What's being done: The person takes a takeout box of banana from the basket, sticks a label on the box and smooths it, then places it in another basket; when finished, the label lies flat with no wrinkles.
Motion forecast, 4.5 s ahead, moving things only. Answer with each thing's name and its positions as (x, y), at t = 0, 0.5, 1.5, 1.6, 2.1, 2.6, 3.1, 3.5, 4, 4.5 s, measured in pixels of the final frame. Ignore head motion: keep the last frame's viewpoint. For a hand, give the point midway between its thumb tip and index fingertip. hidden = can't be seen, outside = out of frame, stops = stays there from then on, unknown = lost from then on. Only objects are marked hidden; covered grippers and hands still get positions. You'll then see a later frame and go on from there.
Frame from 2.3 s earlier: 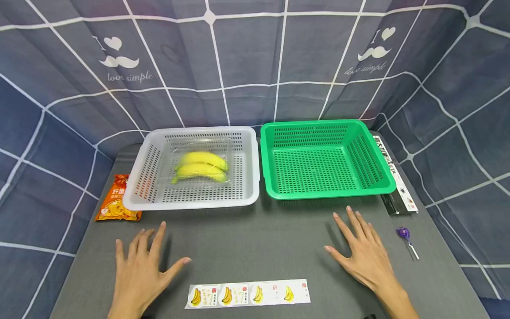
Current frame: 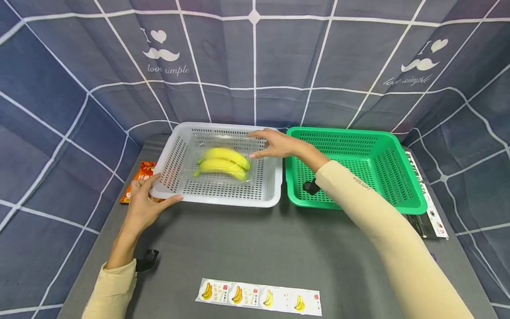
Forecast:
clear plastic box of bananas: (223, 162) (223, 162) (224, 165) (225, 166) (228, 151) (238, 152) (253, 180) (264, 193) (278, 224) (283, 259)
right hand: (246, 147) (240, 148) (240, 146) (240, 146) (252, 133) (271, 136) (290, 164) (302, 177) (321, 206) (324, 243)

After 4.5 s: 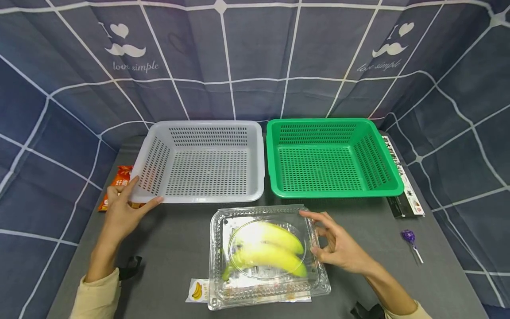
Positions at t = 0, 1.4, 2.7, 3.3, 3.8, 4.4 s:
clear plastic box of bananas: (267, 253) (262, 239) stops
white strip of banana labels: (249, 291) (249, 291) (249, 291) (236, 286) (208, 282) (221, 248)
banana label sticker: (264, 292) (264, 292) (264, 292) (251, 285) (221, 283) hidden
left hand: (142, 189) (141, 194) (207, 293) (194, 292) (187, 282) (207, 240)
right hand: (307, 233) (292, 224) (293, 224) (297, 226) (300, 226) (295, 225)

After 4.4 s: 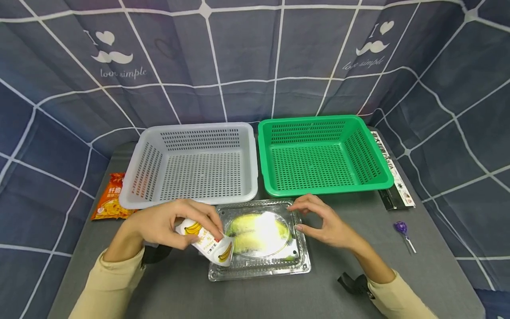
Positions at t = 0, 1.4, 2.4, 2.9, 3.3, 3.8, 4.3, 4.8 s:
white strip of banana labels: (219, 249) (272, 206) (270, 197) (275, 191) (276, 194) (273, 190) (274, 191) (284, 189)
banana label sticker: hidden (275, 221) (270, 211) (276, 203) (277, 203) (271, 203) (263, 198) (254, 216)
left hand: (205, 241) (239, 177) (253, 211) (256, 211) (259, 212) (258, 206) (243, 202) (237, 218)
right hand: (291, 222) (270, 205) (269, 194) (271, 194) (272, 193) (269, 195) (276, 191) (284, 190)

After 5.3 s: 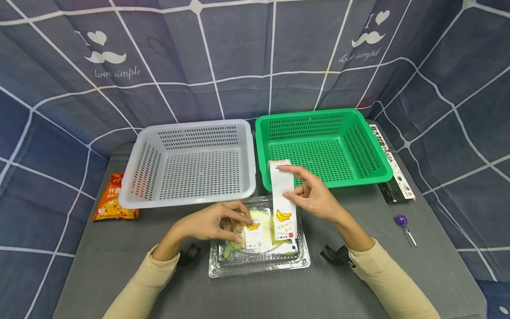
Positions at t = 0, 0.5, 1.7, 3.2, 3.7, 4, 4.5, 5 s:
white strip of banana labels: (282, 186) (281, 187) (281, 187) (268, 213) (263, 215) (244, 231) (221, 282) (220, 284)
left hand: (245, 236) (248, 239) (247, 248) (243, 213) (232, 222) (210, 248) (182, 292) (193, 293)
right hand: (281, 183) (280, 184) (279, 185) (271, 217) (273, 213) (283, 217) (289, 207) (287, 209)

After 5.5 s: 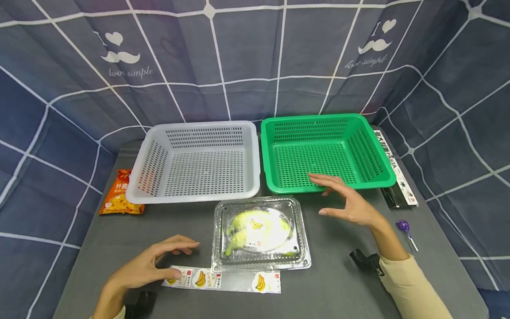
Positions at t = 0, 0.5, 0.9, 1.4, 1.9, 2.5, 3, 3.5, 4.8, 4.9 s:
clear plastic box of bananas: (261, 233) (261, 233) (261, 233) (261, 233) (260, 234) (258, 240) (263, 257) (256, 223) (308, 146) (312, 146)
banana label sticker: (255, 232) (255, 232) (255, 232) (255, 232) (256, 233) (255, 243) (259, 256) (248, 223) (301, 139) (305, 139)
left hand: (183, 262) (189, 246) (202, 237) (218, 236) (221, 238) (219, 242) (217, 245) (206, 220) (269, 141) (272, 140)
right hand: (315, 199) (360, 182) (371, 170) stops

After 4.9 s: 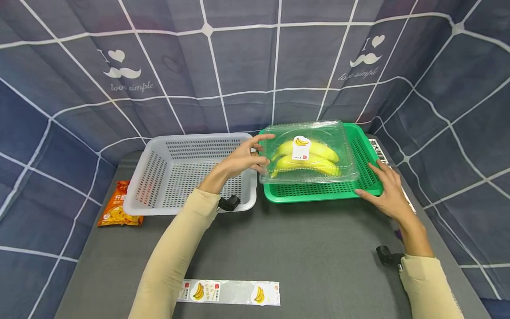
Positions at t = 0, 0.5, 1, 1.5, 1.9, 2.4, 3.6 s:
clear plastic box of bananas: (308, 154) (313, 155) (316, 164) stops
banana label sticker: (301, 148) (311, 149) (318, 158) stops
left hand: (270, 149) (282, 149) (293, 154) (296, 159) (294, 161) (292, 162) (244, 209)

